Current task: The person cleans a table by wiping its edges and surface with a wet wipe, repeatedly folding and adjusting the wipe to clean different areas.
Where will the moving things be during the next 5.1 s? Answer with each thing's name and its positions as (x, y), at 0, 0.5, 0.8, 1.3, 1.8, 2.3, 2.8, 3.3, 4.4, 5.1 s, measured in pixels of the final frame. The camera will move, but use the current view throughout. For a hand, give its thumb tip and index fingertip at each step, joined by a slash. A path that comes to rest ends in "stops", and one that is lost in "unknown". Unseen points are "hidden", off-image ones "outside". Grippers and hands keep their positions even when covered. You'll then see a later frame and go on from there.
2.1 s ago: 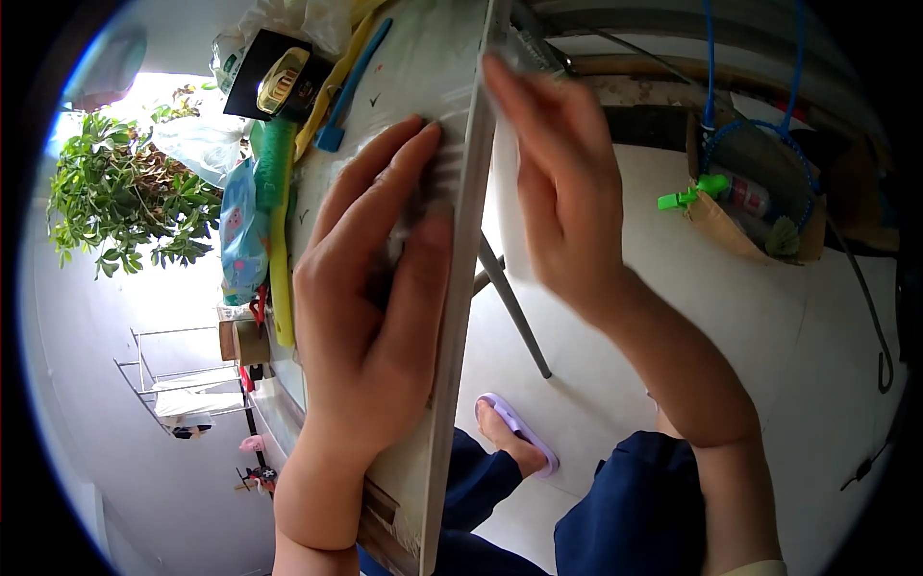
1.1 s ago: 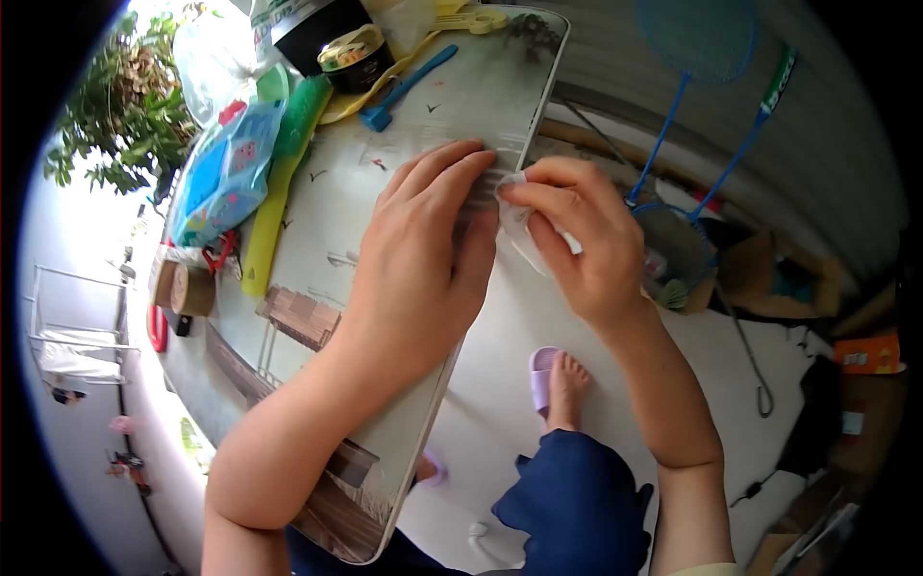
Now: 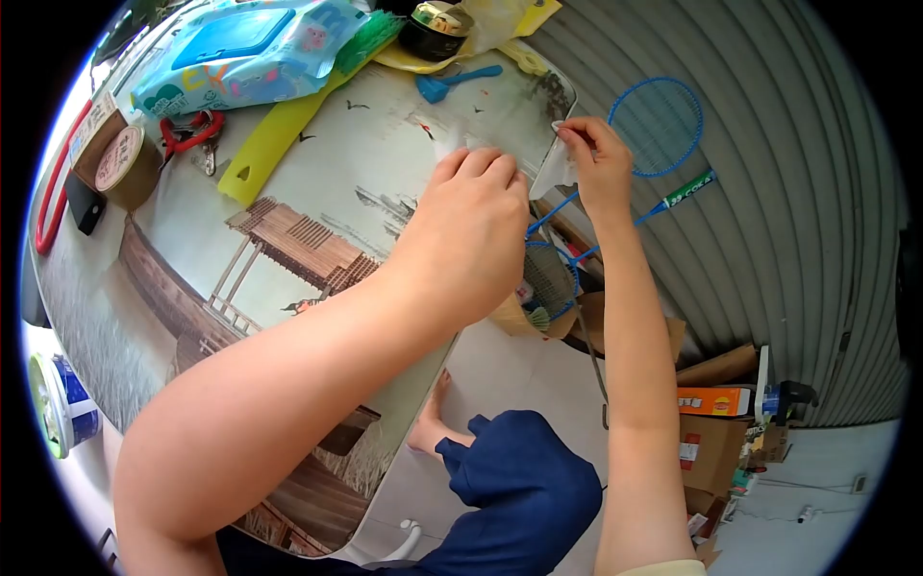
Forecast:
white wet wipe: (554, 166) (551, 177) (552, 181) (550, 183) (551, 184) (547, 194) (547, 192) (542, 206) (552, 259) (571, 242)
left hand: (504, 232)/(512, 188) (504, 229)/(512, 190) (503, 232)/(512, 188) (504, 229)/(512, 190) (502, 226)/(508, 195) (502, 228)/(508, 197) (500, 217)/(513, 182) (512, 204)/(522, 160) (550, 220)/(536, 207) (557, 230)/(551, 196)
right hand: (564, 134)/(562, 129) (565, 148)/(561, 141) (562, 151)/(559, 144) (563, 153)/(558, 147) (562, 159)/(557, 152) (559, 166)/(552, 160) (560, 163)/(554, 155) (562, 184)/(552, 180) (595, 231)/(588, 213) (599, 253)/(619, 214)

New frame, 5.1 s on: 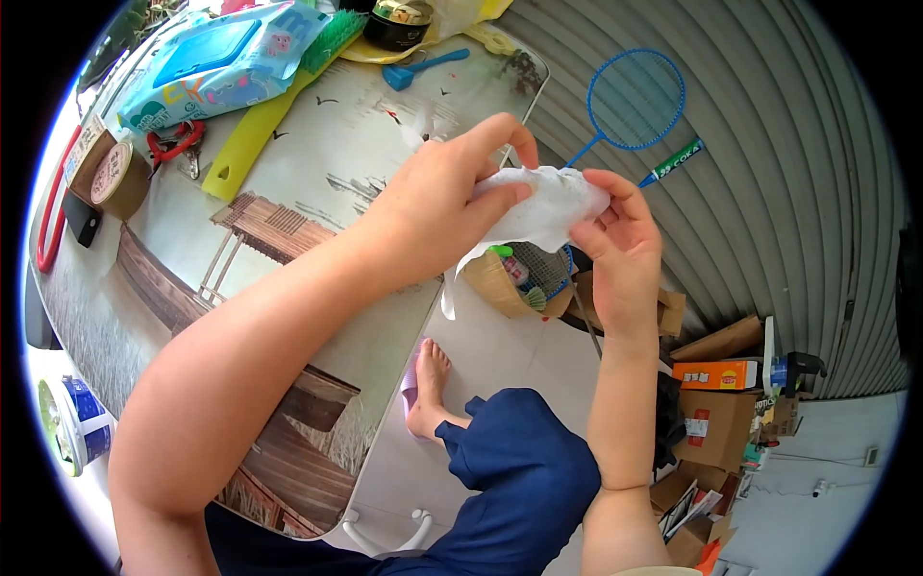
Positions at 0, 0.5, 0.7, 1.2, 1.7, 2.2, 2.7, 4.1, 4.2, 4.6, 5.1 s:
white wet wipe: (541, 209) (535, 213) (536, 223) (543, 232) (571, 144) (556, 210) (532, 177) (522, 161) stops
left hand: (524, 197)/(516, 165) (523, 189)/(509, 163) (522, 190)/(511, 162) (521, 194)/(513, 166) (506, 203)/(515, 175) (523, 199)/(519, 176) (505, 183)/(509, 158) (507, 257)/(500, 248) stops
right hand: (572, 218)/(590, 178) (567, 217)/(579, 191) (574, 219)/(581, 194) (625, 201)/(609, 211) (641, 114)/(631, 114) (586, 164)/(584, 155) (521, 180)/(544, 149) (537, 132)/(528, 124) stops

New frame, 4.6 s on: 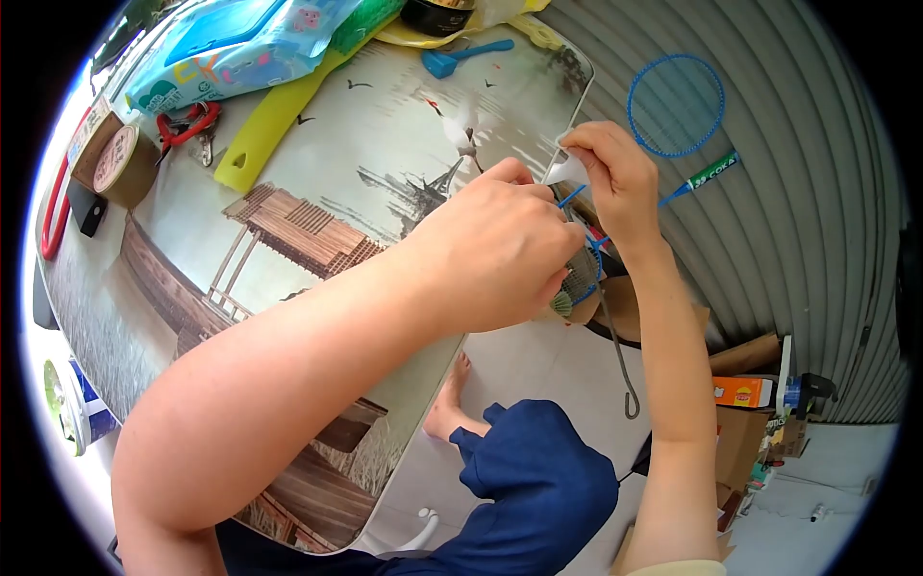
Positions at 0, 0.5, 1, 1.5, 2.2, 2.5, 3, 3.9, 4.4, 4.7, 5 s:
white wet wipe: (567, 168) (569, 164) (572, 167) (575, 172) (587, 110) (586, 120) (585, 123) (581, 133) (576, 141) (581, 128) (574, 154)
right hand: (579, 143)/(572, 135) (579, 137)/(573, 130) (583, 132)/(575, 126) (585, 127)/(577, 120) (594, 103)/(587, 94) (595, 96)/(590, 90) (593, 104)/(587, 97) (590, 113)/(583, 108) (589, 116)/(580, 109) (593, 113)/(585, 108) (595, 111)/(588, 103)

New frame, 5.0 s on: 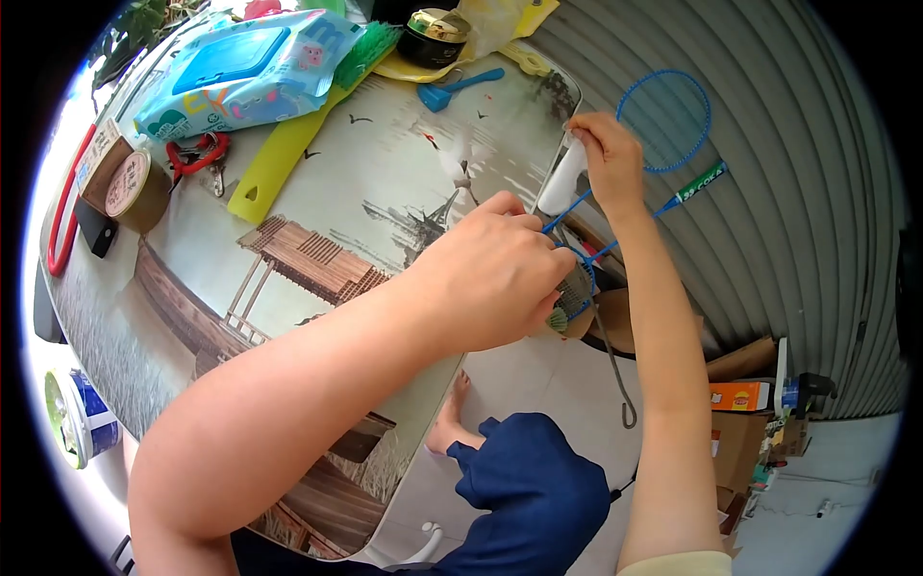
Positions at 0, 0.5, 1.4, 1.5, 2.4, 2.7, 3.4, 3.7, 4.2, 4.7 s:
white wet wipe: (562, 177) (569, 155) (567, 235) (559, 240) (551, 280) (610, 149) (570, 159) stops
left hand: (543, 296)/(536, 281) (544, 296)/(538, 281) (567, 218)/(551, 199) (561, 215)/(551, 193) (537, 228)/(555, 227) (546, 234)/(553, 228) (542, 242)/(552, 231) stops
right hand: (581, 135)/(574, 127) (580, 129)/(572, 123) (605, 237)/(610, 201) (593, 246)/(602, 211) (593, 220)/(585, 209) (638, 121)/(638, 119) (574, 137)/(568, 127) (576, 143)/(566, 133) (583, 138)/(570, 126) (582, 131)/(571, 122)

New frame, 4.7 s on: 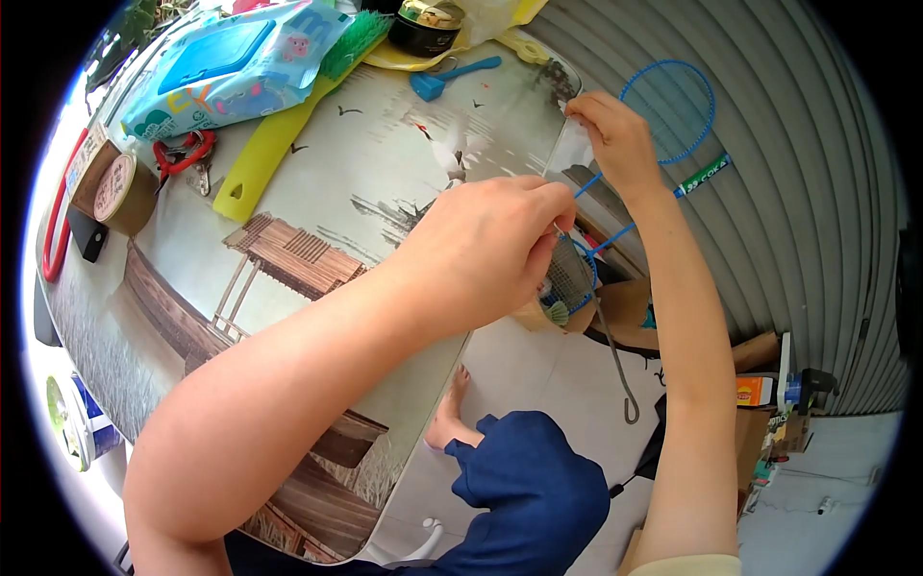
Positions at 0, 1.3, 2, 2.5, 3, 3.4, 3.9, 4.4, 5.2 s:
white wet wipe: (573, 145) (569, 151) (574, 142) (571, 150) (570, 154) (576, 124) (577, 132) (580, 116) (574, 139)
right hand: (584, 121)/(572, 111) (577, 133)/(569, 124) (582, 128)/(572, 117) (580, 130)/(569, 121) (578, 137)/(566, 128) (590, 109)/(576, 97) (584, 109)/(574, 99) (588, 101)/(576, 89) (582, 123)/(570, 115)

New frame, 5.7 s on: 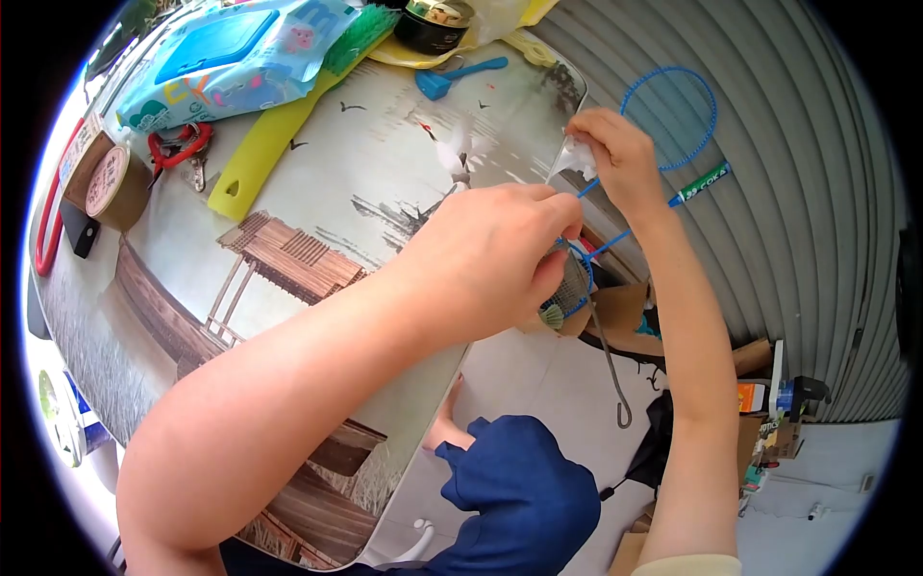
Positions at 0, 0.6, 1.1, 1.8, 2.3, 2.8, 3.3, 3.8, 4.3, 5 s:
white wet wipe: (574, 158) (568, 176) (585, 114) (585, 126) (577, 155) (583, 128) (572, 162) (578, 143) (569, 168) (575, 297)
right hand: (583, 131)/(575, 124) (582, 157)/(568, 143) (596, 92)/(584, 82) (594, 102)/(583, 93) (582, 139)/(572, 124) (595, 105)/(583, 93) (585, 141)/(572, 128) (588, 128)/(576, 120) (579, 145)/(570, 136) (639, 249)/(632, 229)

